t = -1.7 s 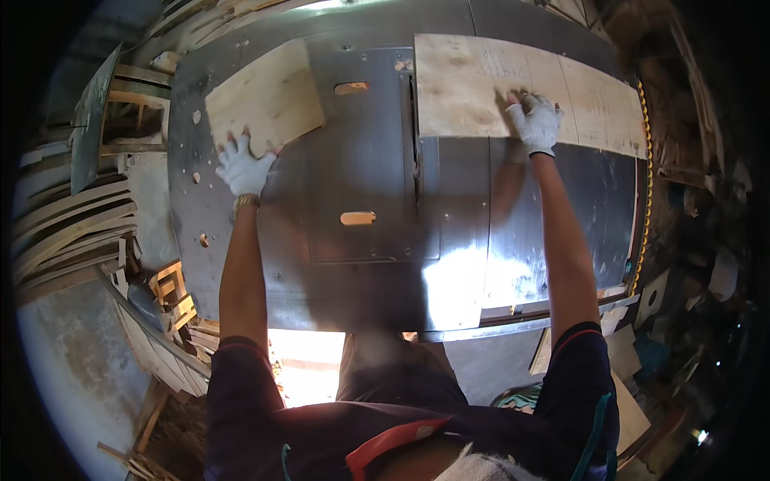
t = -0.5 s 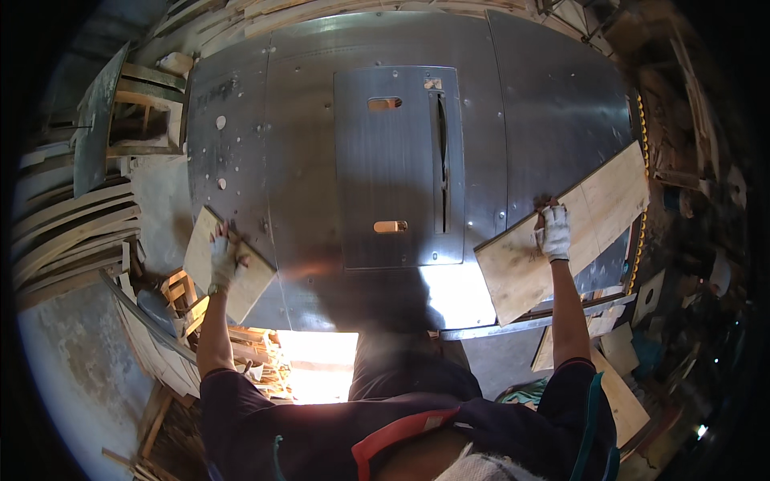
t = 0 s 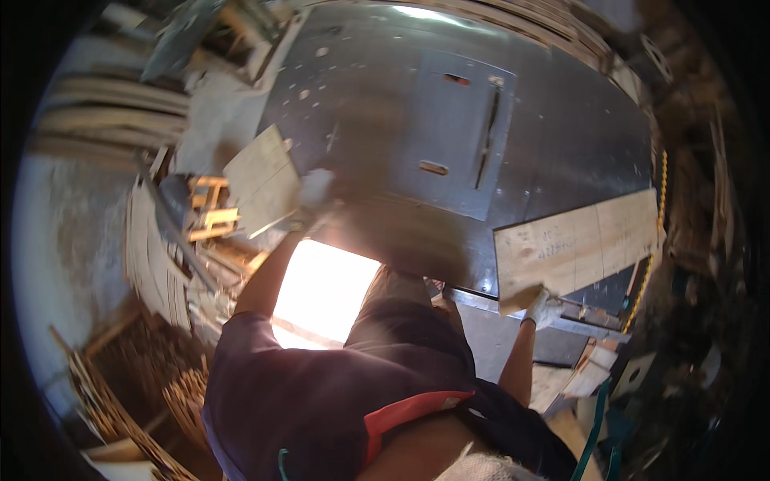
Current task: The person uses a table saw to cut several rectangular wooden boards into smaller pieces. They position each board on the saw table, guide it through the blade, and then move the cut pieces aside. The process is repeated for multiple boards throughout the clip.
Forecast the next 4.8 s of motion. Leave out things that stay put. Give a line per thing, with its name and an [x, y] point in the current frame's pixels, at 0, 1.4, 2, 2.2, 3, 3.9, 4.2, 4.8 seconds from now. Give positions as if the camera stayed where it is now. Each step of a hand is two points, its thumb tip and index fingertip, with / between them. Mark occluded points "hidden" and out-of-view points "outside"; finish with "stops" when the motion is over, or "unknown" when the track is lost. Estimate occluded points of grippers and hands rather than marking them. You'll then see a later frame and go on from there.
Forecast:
marked plywood board with a stained end: [580, 249] [474, 223] [471, 203] [471, 203] [471, 174] [472, 170] stops
left hand: [340, 199]/[334, 180] [395, 244]/[386, 206] [400, 225]/[387, 182] [420, 233]/[410, 195] [420, 203]/[411, 169] [422, 198]/[412, 164] [422, 197]/[414, 161] [425, 194]/[415, 158]
right hand: [545, 288]/[559, 300] [494, 277]/[518, 259] [484, 257]/[501, 228] [491, 260]/[512, 231] [494, 232]/[515, 203] [495, 228]/[517, 199] unknown

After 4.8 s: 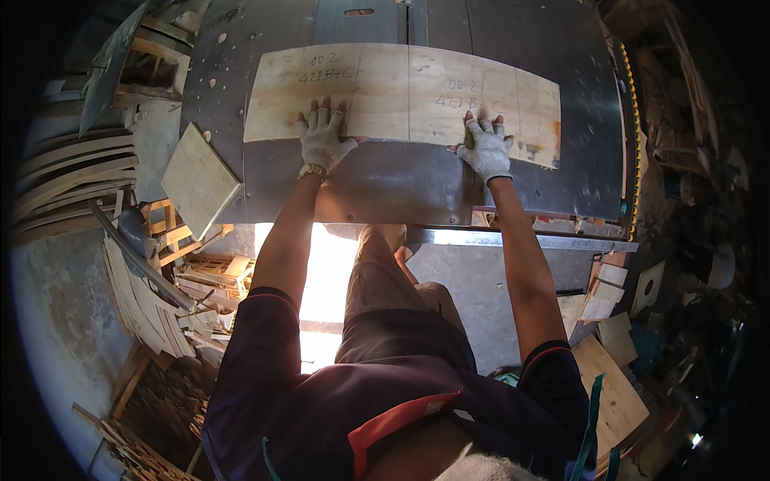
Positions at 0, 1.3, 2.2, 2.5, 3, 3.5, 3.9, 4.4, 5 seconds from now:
marked plywood board with a stained end: [408, 94] [406, 80] [408, 70] [407, 66] [407, 60] [407, 54] [407, 50] [408, 44] [409, 39]
left hand: [362, 138]/[341, 104] [362, 126]/[340, 90] [360, 117]/[338, 87] [362, 112]/[341, 79] [359, 107]/[342, 74] [359, 101]/[341, 70] [361, 96]/[343, 62] [362, 91]/[341, 61] [362, 85]/[344, 51]
right hand: [453, 150]/[468, 115] [452, 138]/[468, 102] [450, 128]/[467, 93] unknown

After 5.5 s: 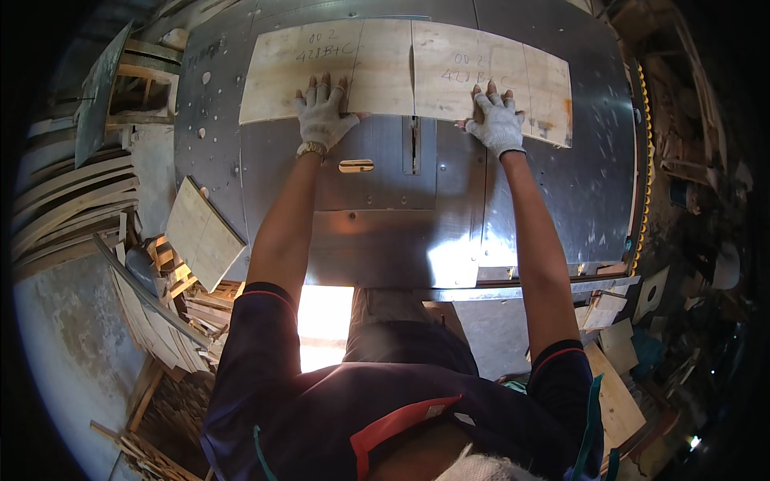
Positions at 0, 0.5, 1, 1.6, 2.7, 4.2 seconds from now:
marked plywood board with a stained end: [411, 69] [412, 64] [413, 56] [519, 70] [552, 224] [552, 224]
marked rectangular plywood piece: hidden hidden hidden [296, 48] [341, 224] [559, 271]
left hand: [364, 116]/[339, 83] [364, 111]/[341, 74] [364, 103]/[341, 65] [299, 23]/[291, 10] [341, 231]/[338, 232] [446, 274]/[443, 274]

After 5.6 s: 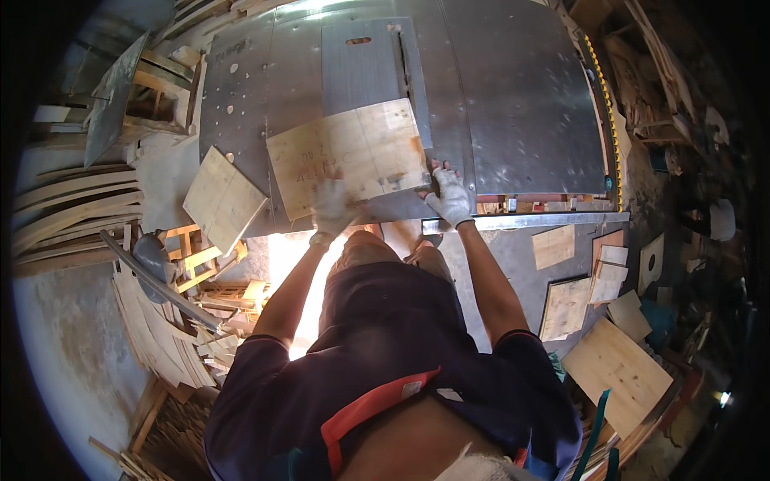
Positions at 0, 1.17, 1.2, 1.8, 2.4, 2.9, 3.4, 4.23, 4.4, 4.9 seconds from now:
marked plywood board with a stained end: [349, 156] [344, 129] [344, 129] [343, 123] [342, 121] [342, 119] [343, 114] [343, 108] [343, 106] [342, 102]
left hand: [358, 205]/[333, 173] [366, 171]/[346, 139] [367, 171]/[346, 138] [367, 164]/[345, 133] [370, 160]/[348, 130] [377, 158]/[354, 128] [375, 154]/[353, 123] [375, 148]/[351, 118] [374, 146]/[351, 117] [375, 142]/[351, 112]
right hand: [422, 194]/[432, 163] [410, 165]/[412, 153] [410, 165]/[412, 153] [409, 158]/[412, 146] [410, 157]/[412, 143] [410, 155]/[412, 141] [421, 142]/[433, 124] stops

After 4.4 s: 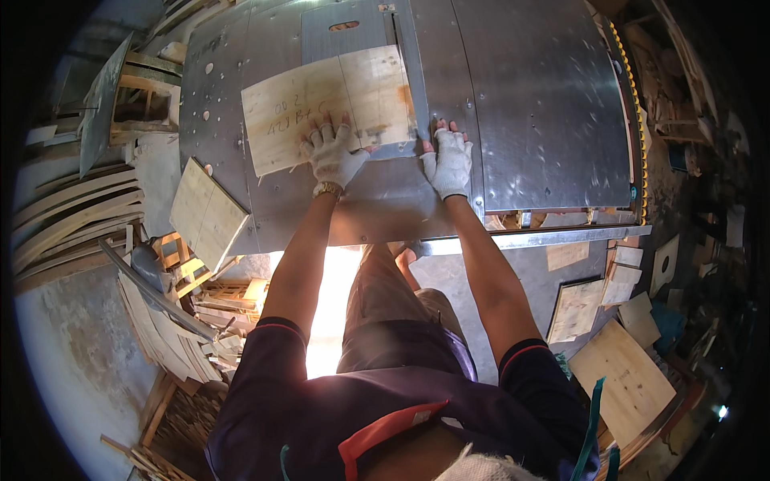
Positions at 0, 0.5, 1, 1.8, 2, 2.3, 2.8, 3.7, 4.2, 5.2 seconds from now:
marked plywood board with a stained end: [330, 106] [329, 101] [329, 96] [329, 88] [328, 86] [328, 83] [328, 77] [327, 68] [326, 64] [325, 52]
left hand: [372, 148]/[344, 114] [372, 143]/[344, 109] [372, 136]/[344, 103] [372, 125]/[343, 94] [371, 124]/[343, 92] [371, 121]/[343, 88] [369, 114]/[343, 82] [372, 102]/[342, 72] [370, 99]/[342, 69] [368, 85]/[340, 56]

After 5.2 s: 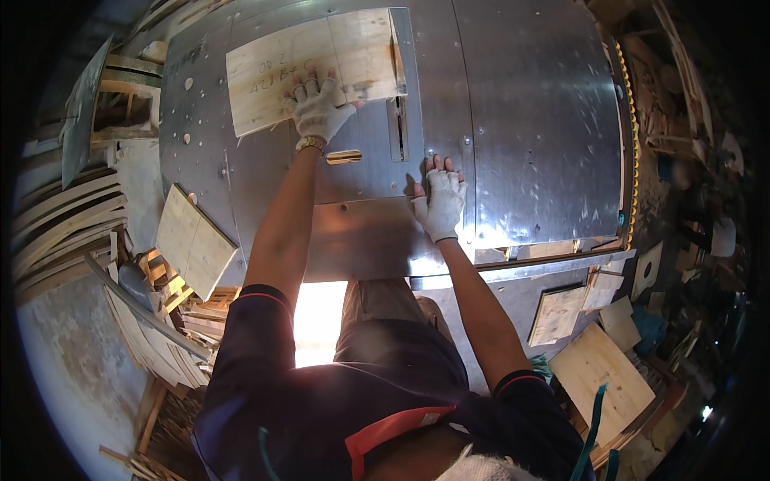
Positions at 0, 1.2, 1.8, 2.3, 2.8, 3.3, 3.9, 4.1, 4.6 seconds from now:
marked plywood board with a stained end: [314, 66] [267, 43] [270, 105] [271, 162] [304, 202] [574, 297] [579, 288] [594, 298] hidden
thin plywood strip: [399, 58] [399, 58] [493, 97] [508, 331] [527, 267] [543, 272] [561, 277] hidden hidden
left hand: [359, 103]/[330, 70] [270, 40]/[256, 32] [257, 83]/[237, 64] [246, 136]/[223, 142] [252, 216]/[226, 211] [584, 276]/[573, 260] [474, 309]/[474, 288] [439, 327]/[445, 308] [384, 417]/[380, 409]
right hand: [417, 187]/[428, 166] [430, 18]/[440, 19] [536, 82]/[532, 82] [539, 345]/[535, 342] [524, 281]/[524, 278] [538, 343]/[533, 328] [553, 318]/[543, 318] [529, 284]/[523, 291] [429, 271]/[433, 266]

